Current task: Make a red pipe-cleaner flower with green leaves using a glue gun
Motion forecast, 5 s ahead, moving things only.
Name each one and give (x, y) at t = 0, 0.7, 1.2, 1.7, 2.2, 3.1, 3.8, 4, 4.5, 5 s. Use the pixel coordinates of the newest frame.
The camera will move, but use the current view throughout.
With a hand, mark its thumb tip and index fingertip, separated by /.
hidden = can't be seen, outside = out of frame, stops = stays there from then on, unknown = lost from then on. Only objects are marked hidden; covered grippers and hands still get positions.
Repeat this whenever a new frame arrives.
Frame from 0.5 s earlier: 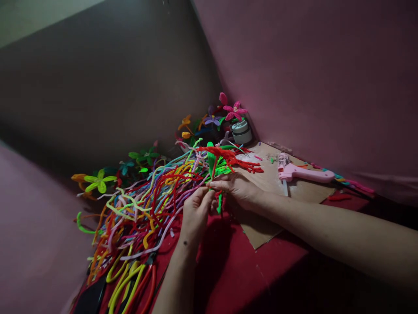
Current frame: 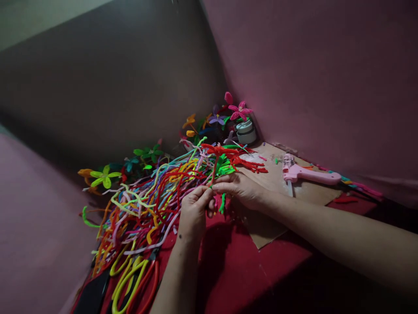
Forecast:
right hand: (213, 190)/(212, 194) (217, 186)/(216, 189) (215, 188)/(217, 187) (214, 188)/(213, 193) (215, 185)/(214, 189) (214, 189)/(213, 192) (212, 189)/(211, 196) (213, 188)/(212, 193) (215, 186)/(215, 191) (213, 188)/(218, 193)

